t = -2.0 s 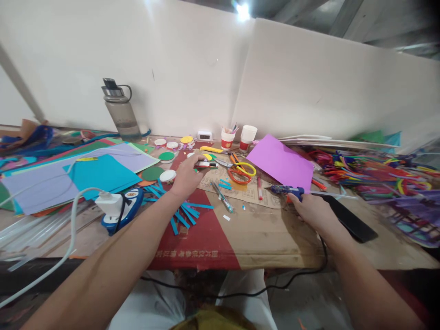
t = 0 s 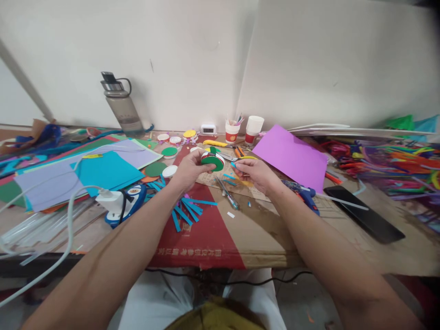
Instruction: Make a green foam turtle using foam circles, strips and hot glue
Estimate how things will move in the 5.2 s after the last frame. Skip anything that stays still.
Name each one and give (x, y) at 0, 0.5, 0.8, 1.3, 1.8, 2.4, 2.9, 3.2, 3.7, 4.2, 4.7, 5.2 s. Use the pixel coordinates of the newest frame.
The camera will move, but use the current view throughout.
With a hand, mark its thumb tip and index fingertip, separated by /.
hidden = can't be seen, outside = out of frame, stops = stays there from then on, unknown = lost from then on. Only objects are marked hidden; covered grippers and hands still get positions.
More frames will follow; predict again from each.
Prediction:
green foam turtle body: (212, 163) (220, 171) stops
left hand: (218, 168)/(210, 159) (223, 176)/(215, 170) (223, 178)/(215, 171) (220, 175)/(214, 169) (220, 175)/(213, 168) (222, 173)/(215, 165) (224, 174)/(217, 166) stops
right hand: (232, 165)/(235, 169) (236, 163)/(235, 163) (234, 166)/(229, 166) (232, 169)/(225, 168) (230, 171)/(224, 173) (229, 170)/(228, 168) (228, 171)/(229, 171) stops

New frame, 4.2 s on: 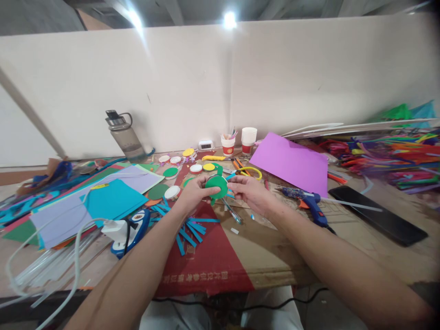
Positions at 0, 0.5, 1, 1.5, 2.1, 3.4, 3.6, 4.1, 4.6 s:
right hand: (225, 186)/(228, 186) (225, 184)/(227, 185) (225, 185)/(230, 186) (226, 183)/(229, 178) (229, 183)/(229, 173) (230, 185)/(229, 171) (231, 185)/(228, 175) (230, 185)/(227, 178) (227, 183)/(227, 185)

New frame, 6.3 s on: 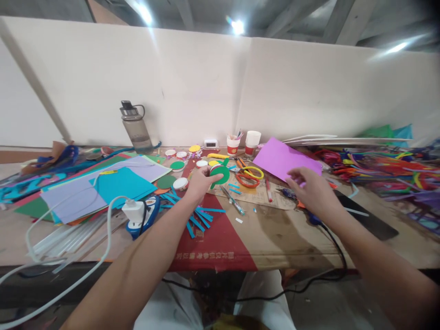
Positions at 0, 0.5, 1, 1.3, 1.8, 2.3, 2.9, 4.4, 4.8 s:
green foam turtle body: (219, 174) (217, 172) (222, 178) (225, 179) (226, 179) (210, 164) stops
blue hot glue gun: (303, 199) (308, 196) (271, 157) (247, 159) (244, 161) (257, 159) (247, 167) stops
left hand: (225, 175)/(219, 171) (217, 174)/(221, 175) (223, 179)/(227, 180) (224, 180)/(229, 181) (224, 182)/(229, 181) (204, 168)/(211, 165) stops
right hand: (287, 181)/(287, 178) (309, 207)/(311, 209) (255, 174)/(259, 172) (237, 175)/(242, 166) (235, 176)/(240, 170) (250, 177)/(250, 172) (244, 182)/(242, 171) stops

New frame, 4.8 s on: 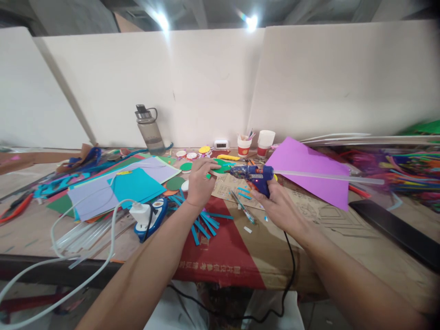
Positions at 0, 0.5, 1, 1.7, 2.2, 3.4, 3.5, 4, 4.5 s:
green foam turtle body: (220, 167) (220, 167) (217, 165) (217, 168) (218, 166) (215, 166) (214, 164) (207, 159) (217, 169)
blue hot glue gun: (257, 173) (257, 174) (254, 180) (329, 200) (326, 206) (328, 212) stops
short blue foam strip: hidden hidden (229, 168) hidden hidden hidden hidden (219, 150) hidden
left hand: (211, 171)/(220, 169) (211, 171)/(219, 169) (214, 168)/(218, 166) (219, 170)/(218, 167) (220, 171)/(220, 166) (219, 169)/(216, 165) (217, 167)/(214, 163) (212, 162)/(206, 158) (221, 168)/(219, 166)
right hand: (253, 189)/(252, 176) (253, 189)/(251, 180) (254, 193)/(250, 184) (323, 206)/(323, 213) (326, 208)/(341, 223) (254, 181)/(251, 184) (257, 176)/(254, 178) (261, 171)/(260, 171) (262, 171)/(260, 173)

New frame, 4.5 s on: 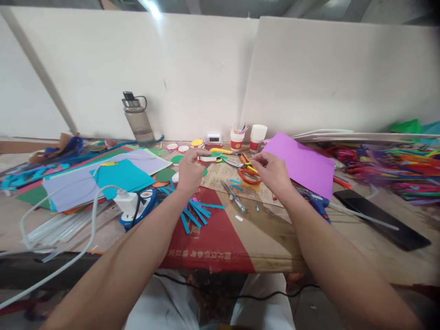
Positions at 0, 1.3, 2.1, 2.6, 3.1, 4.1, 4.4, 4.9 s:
green foam turtle body: (208, 159) (201, 151) (205, 155) (214, 162) (215, 164) (226, 171) stops
short blue foam strip: hidden (211, 138) (215, 143) (226, 153) (228, 155) hidden hidden hidden
short blue foam strip: (237, 187) (237, 187) (237, 184) (238, 173) (240, 168) (238, 164) (231, 163) (228, 163)
left hand: (212, 158)/(210, 156) (205, 153)/(198, 150) (210, 155)/(203, 153) (219, 163)/(212, 159) (221, 165)/(214, 161) (219, 172)/(226, 171) stops
right hand: (253, 161)/(251, 164) (244, 188)/(242, 189) (245, 185)/(244, 188) (245, 176)/(244, 177) (248, 180)/(244, 183) (244, 166)/(242, 167) (239, 171)/(237, 171) (238, 173)/(235, 175)

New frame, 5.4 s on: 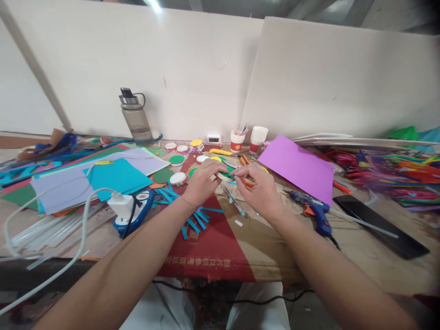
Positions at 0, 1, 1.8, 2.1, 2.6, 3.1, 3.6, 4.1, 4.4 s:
green foam turtle body: (226, 173) (226, 175) (226, 178) (226, 178) (224, 183) (225, 181) stops
short blue foam strip: (230, 167) (224, 159) (222, 162) (221, 162) (218, 167) stops
left hand: (218, 175)/(229, 174) (231, 178)/(226, 164) (220, 156)/(224, 163) (221, 158)/(224, 166) (219, 157)/(219, 170) (220, 160)/(219, 172) (219, 158)/(219, 169) (219, 157)/(219, 171) (229, 167)/(225, 175)
right hand: (239, 178)/(235, 180) (240, 170)/(249, 153) (232, 179)/(238, 173) (232, 180)/(238, 174) (230, 183)/(236, 176) (231, 182)/(236, 174) stops

